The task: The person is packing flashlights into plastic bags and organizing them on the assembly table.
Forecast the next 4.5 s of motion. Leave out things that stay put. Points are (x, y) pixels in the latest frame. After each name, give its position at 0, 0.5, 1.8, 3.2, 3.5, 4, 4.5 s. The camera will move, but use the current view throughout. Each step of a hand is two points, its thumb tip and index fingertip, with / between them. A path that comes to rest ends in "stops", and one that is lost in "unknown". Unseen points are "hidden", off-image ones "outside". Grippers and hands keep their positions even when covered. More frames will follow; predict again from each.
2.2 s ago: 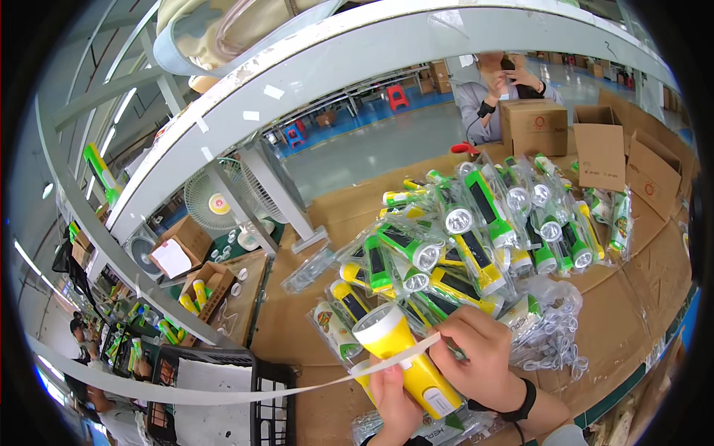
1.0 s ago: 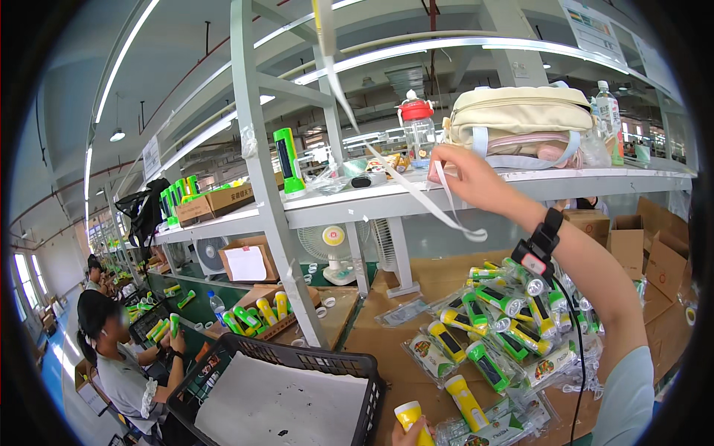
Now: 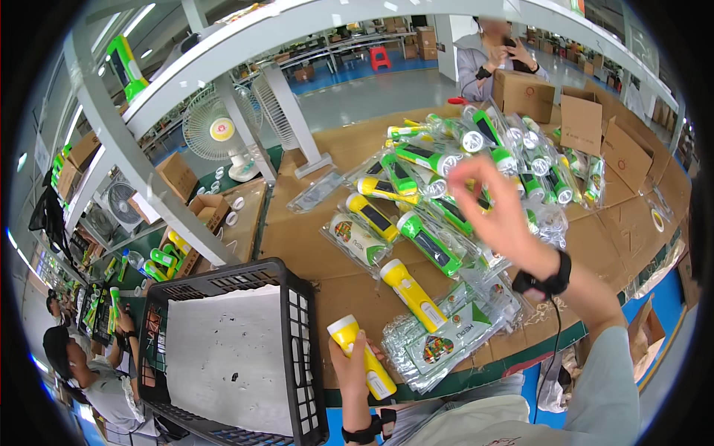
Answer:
yellow and green flashlight: (361, 357) (355, 333) (355, 327) stops
yellow and green flashlight: (413, 295) (414, 294) (415, 292) (415, 292) (415, 292) (415, 292) (428, 255)
clear printed plastic bag: (444, 338) (444, 338) (448, 331) (457, 338) (461, 340) (440, 332) (462, 341)
left hand: (358, 334)/(351, 333) (357, 330)/(329, 309) (455, 366)/(455, 358) (434, 372)/(434, 356) (425, 378)/(426, 371) (443, 399)/(453, 385) (442, 410)/(445, 395)
right hand: (449, 191)/(449, 173) (410, 322)/(415, 283) (480, 354)/(469, 342) (468, 343)/(476, 333) (481, 309)/(486, 297) (421, 275)/(421, 264) (432, 270)/(422, 242)

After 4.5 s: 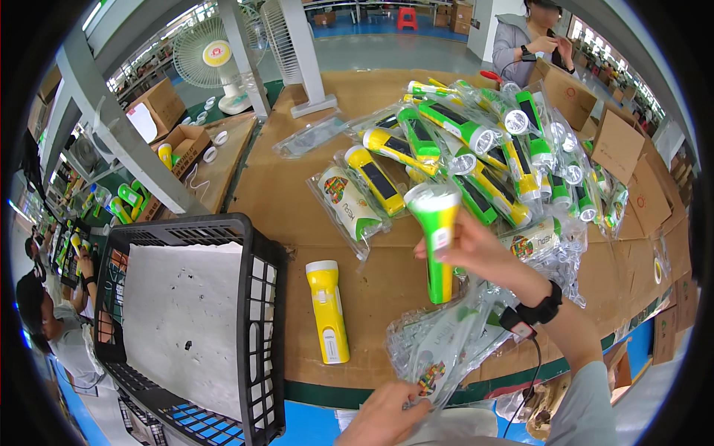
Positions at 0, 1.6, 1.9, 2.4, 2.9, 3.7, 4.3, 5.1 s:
yellow and green flashlight: (437, 243) (451, 327) (455, 330) (453, 326) (488, 308) (520, 270) (576, 174) hidden
clear printed plastic bag: (448, 346) (450, 336) (453, 338) (450, 336) (469, 311) (512, 261) (573, 171) hidden
clear printed plastic bag: hidden hidden hidden hidden hidden (467, 338) (467, 338) (450, 331)
coiled white cable: hidden (553, 283) (565, 274) (496, 323) (453, 297) hidden hidden hidden
left hand: (412, 419)/(419, 405) (386, 366)/(389, 360) (390, 369)/(394, 364) (390, 363)/(392, 358) (404, 349)/(403, 349) (422, 387)/(420, 357) (422, 388)/(428, 374) (442, 371)/(442, 357)
right hand: (436, 260)/(428, 221) (563, 283)/(566, 274) (575, 275)/(576, 264) (522, 324)/(521, 313) (437, 359)/(434, 339) (573, 231)/(567, 235) (579, 150)/(591, 139) (473, 356)/(468, 349)

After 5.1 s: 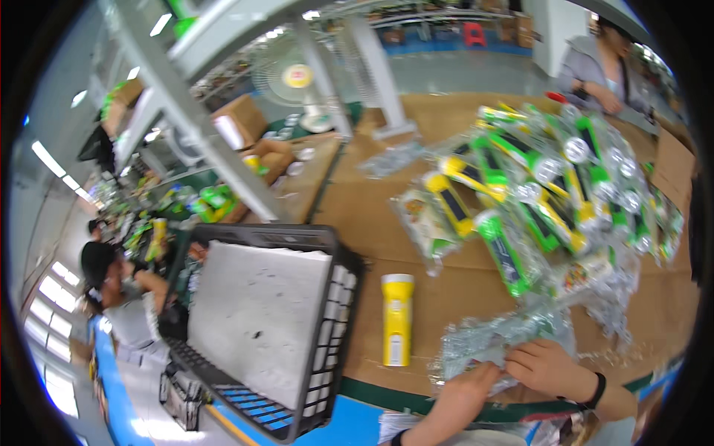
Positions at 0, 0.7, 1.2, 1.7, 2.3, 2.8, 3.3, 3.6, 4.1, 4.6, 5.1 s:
yellow and green flashlight: (396, 320) (396, 320) (396, 320) (396, 320) (402, 316) (472, 313) (482, 388) (529, 348) (485, 345) (475, 331) (499, 339)
clear printed plastic bag: (502, 348) (500, 357) (468, 381) (449, 411) (445, 417) (451, 400) (490, 379) (529, 351) (495, 344) (481, 335) (505, 348)
left hand: (488, 386)/(490, 372) (452, 385)/(459, 373) (441, 399)/(439, 375) (429, 415)/(426, 411) (418, 444)/(411, 444) (419, 439)/(414, 436) (480, 418)/(464, 417) (494, 369)/(494, 362) (439, 351)/(434, 345) (416, 336)/(413, 335) (439, 348)/(440, 346)
right hand: (518, 375)/(515, 367) (505, 384)/(514, 376) (473, 405)/(471, 399) (474, 410)/(469, 397) (422, 322)/(396, 318) (482, 342)/(455, 312) (500, 387)/(486, 373) (555, 348)/(552, 329) (601, 307)/(605, 292) (590, 324)/(591, 317) (598, 336)/(603, 323)

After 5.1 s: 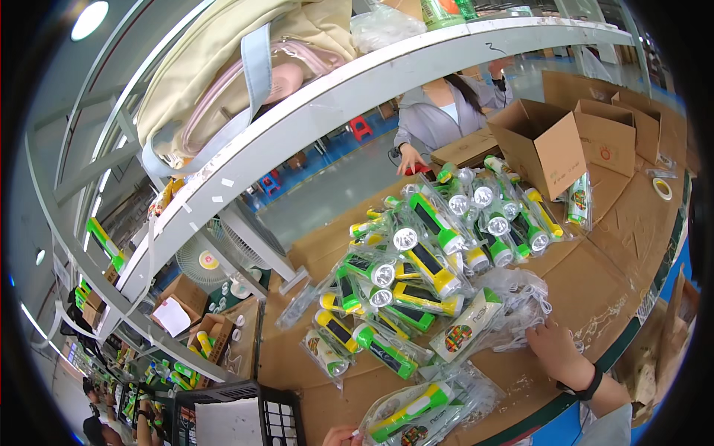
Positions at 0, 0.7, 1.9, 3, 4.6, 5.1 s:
yellow and green flashlight: (411, 411) (417, 415) (349, 443) hidden hidden hidden
clear printed plastic bag: (418, 416) (419, 419) (339, 443) hidden hidden hidden
left hand: (359, 434)/(357, 433) (363, 442)/(359, 442) outside (387, 431)/(387, 413) outside (421, 378)/(440, 373)
right hand: (539, 349)/(536, 337) (537, 337)/(539, 327) (404, 413)/(383, 409) (462, 250)/(463, 209) (429, 376)/(390, 358) (410, 393)/(391, 362)

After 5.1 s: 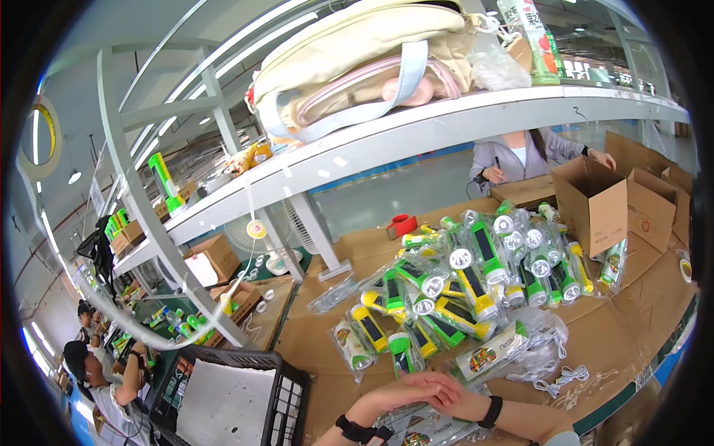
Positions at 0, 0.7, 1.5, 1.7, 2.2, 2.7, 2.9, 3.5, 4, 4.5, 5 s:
left hand: (439, 389)/(455, 389) (396, 355)/(413, 348) (415, 327)/(423, 321) (418, 325)/(425, 322) (404, 343)/(409, 336) (396, 328)/(402, 325) (399, 327)/(405, 324) (396, 331)/(402, 326) (499, 418)/(482, 384) (507, 417)/(498, 407) (494, 416)/(488, 403)
right hand: (419, 404)/(409, 371) (439, 362)/(425, 347) (378, 436)/(377, 420) (374, 440)/(376, 423) (378, 424)/(380, 425) (375, 434)/(380, 427) (376, 431)/(377, 422) (393, 403)/(396, 380) (486, 293)/(467, 308) (476, 304)/(472, 310) (442, 326)/(440, 335)

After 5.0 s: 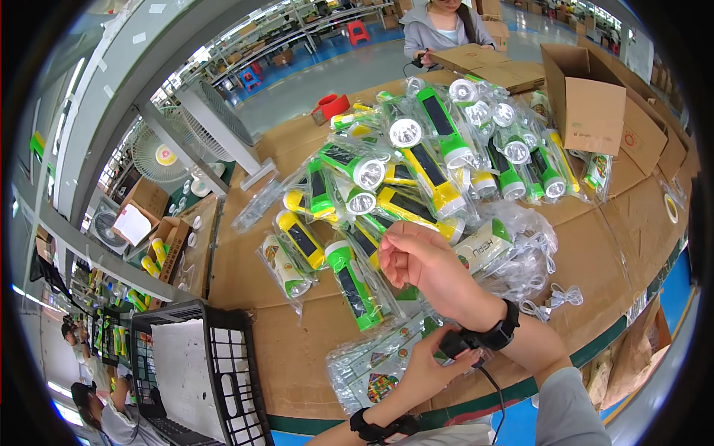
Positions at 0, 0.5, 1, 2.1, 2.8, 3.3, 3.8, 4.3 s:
left hand: (476, 353)/(466, 332) (416, 362)/(418, 342) (348, 343)/(345, 331) (340, 279)/(353, 280) (345, 285)/(353, 284) stops
right hand: (392, 234)/(391, 248) (367, 285)/(368, 299) (352, 383)/(340, 357) (377, 274)/(379, 283) (377, 284)/(377, 285) stops

